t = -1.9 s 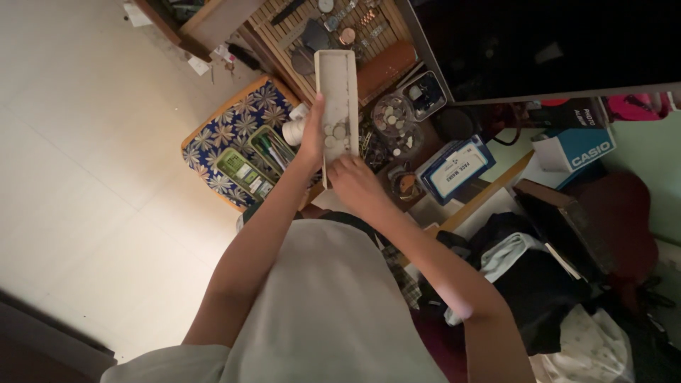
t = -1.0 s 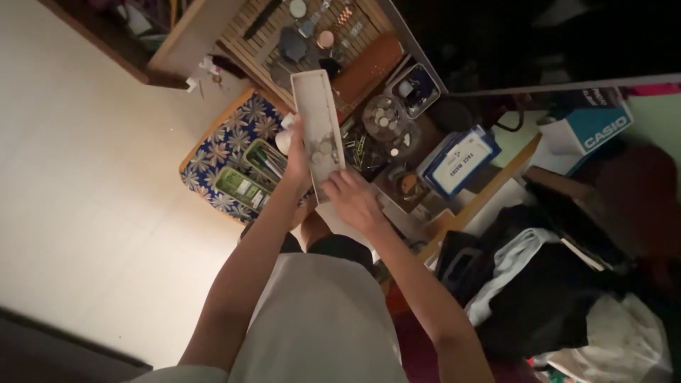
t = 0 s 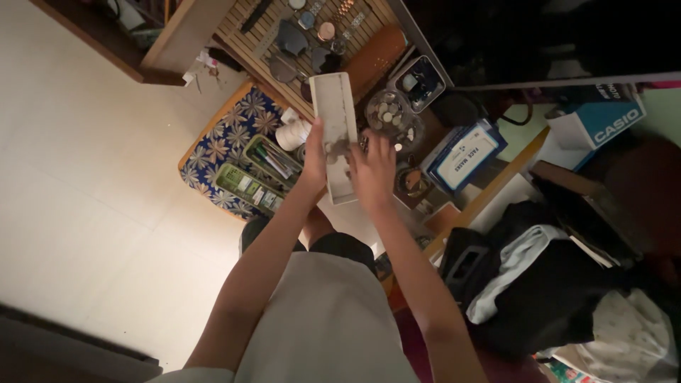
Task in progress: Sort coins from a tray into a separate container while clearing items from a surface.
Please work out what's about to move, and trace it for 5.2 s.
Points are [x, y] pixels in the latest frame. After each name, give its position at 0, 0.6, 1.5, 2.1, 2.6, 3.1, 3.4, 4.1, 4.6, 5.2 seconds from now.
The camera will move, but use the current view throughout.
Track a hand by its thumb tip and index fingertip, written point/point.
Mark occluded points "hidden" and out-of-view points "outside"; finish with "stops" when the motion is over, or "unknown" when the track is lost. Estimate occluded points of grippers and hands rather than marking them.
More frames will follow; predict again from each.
long white cardboard tray: [336, 136] [332, 138] [331, 132] [328, 132] [319, 135] [316, 136] [312, 136] [314, 137] [315, 137] [320, 138]
few silver coins: [337, 149] [334, 149] [334, 148] [327, 152] [321, 150] [320, 151] [314, 151] [316, 153] stops
small metal trinkets: [346, 167] [347, 168] hidden hidden [339, 174] [359, 178] [355, 170] hidden hidden [338, 191]
left hand: [316, 119]/[340, 120] [311, 119]/[336, 118] [308, 117]/[329, 118] [304, 118]/[322, 110] [290, 115]/[322, 109] [288, 115]/[325, 112] [282, 115]/[321, 116] [286, 117]/[321, 117] [289, 116]/[321, 117] [296, 115]/[330, 117]
right hand: [351, 157]/[353, 146] [367, 161]/[370, 159] [354, 167]/[348, 150] [345, 164]/[345, 159] [341, 172]/[343, 162] [363, 185]/[364, 174] [359, 160]/[354, 162] [337, 190]/[339, 184] [342, 186]/[340, 179] [342, 189]/[337, 193]

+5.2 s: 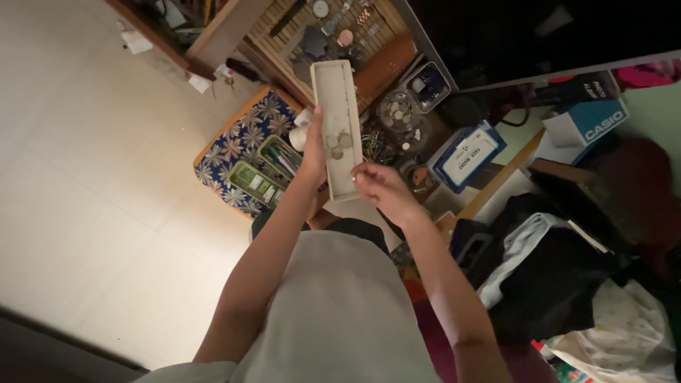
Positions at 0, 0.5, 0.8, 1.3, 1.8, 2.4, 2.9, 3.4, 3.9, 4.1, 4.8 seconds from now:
long white cardboard tray: [338, 130] [348, 131] [338, 136] [262, 167] [1, 242] outside outside hidden hidden hidden outside
few silver coins: [338, 144] [346, 147] [337, 152] [263, 184] [10, 253] outside outside hidden hidden hidden outside
small metal trinkets: [354, 178] [354, 179] hidden hidden hidden hidden outside hidden hidden hidden hidden
left hand: [318, 106]/[347, 111] [327, 111]/[350, 116] [316, 116]/[346, 124] [257, 150]/[216, 111] [3, 233]/outside outside outside unknown
right hand: [358, 175]/[353, 180] [354, 171]/[355, 180] [344, 175]/[330, 173] [271, 160]/[260, 154] outside outside outside unknown

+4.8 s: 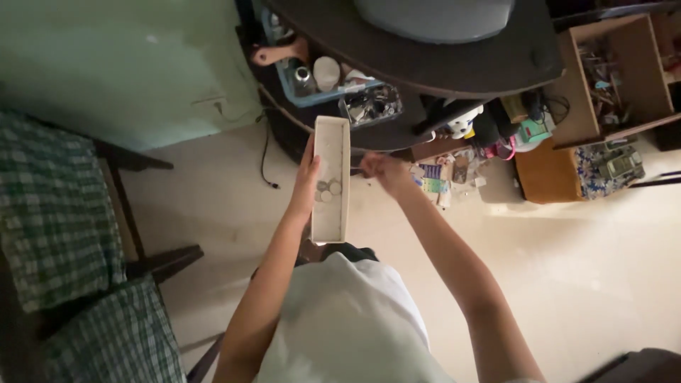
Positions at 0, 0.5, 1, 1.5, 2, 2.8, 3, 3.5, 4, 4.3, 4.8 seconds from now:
long white cardboard tray: [331, 179] [333, 144] [324, 133] [316, 136] [375, 175] [567, 300] [620, 305] outside outside outside outside
few silver coins: [329, 189] [329, 152] [321, 138] [312, 139] [366, 182] [551, 302] [605, 306] outside outside outside outside
left hand: [318, 156]/[314, 135] [324, 116]/[326, 98] [320, 95]/[324, 82] [312, 94]/[321, 82] [377, 145]/[390, 133] [580, 278]/[574, 268] [635, 284]/[627, 276] outside outside outside outside
right hand: [374, 161]/[372, 159] [376, 118]/[379, 109] [382, 98]/[385, 98] [389, 128]/[384, 124] [431, 177]/[435, 166] [576, 315]/[583, 309] [633, 319]/[647, 317] outside outside outside outside

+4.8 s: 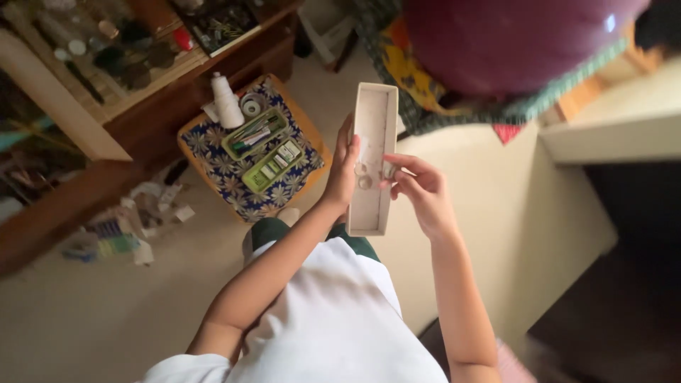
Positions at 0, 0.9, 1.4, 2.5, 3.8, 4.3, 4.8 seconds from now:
long white cardboard tray: [372, 159] [330, 86] [277, 99] [251, 34] [232, 32] [239, 44] [232, 90]
few silver coins: [364, 176] [310, 138] [275, 115] [249, 40] [235, 26] [252, 46] hidden
left hand: [356, 136]/[354, 113] [309, 84]/[292, 76] [239, 96]/[231, 83] [212, 32]/[209, 23] [195, 39]/[189, 39] [206, 51]/[198, 51] [201, 104]/[193, 96]
right hand: [395, 174]/[386, 162] [345, 123]/[334, 108] [296, 132]/[292, 121] [259, 48]/[247, 37] [220, 7]/[229, 26] [262, 44]/[248, 40] [211, 72]/[233, 64]

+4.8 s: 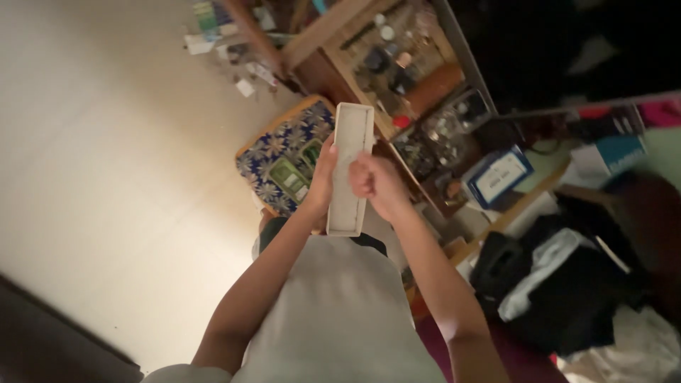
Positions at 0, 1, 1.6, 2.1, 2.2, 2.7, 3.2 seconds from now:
long white cardboard tray: [350, 169] [354, 166] [402, 163] [386, 157] [375, 157] [265, 164] [215, 117]
left hand: [334, 145]/[343, 131] [344, 137]/[353, 124] [393, 138]/[411, 145] [372, 132]/[387, 128] [363, 133]/[377, 129] [241, 151]/[256, 145] [198, 143]/[189, 128]
right hand: [363, 156]/[371, 177] [343, 179]/[343, 177] [440, 156]/[433, 149] [427, 151]/[432, 142] [406, 160]/[410, 146] [285, 197]/[286, 179] [226, 150]/[225, 145]

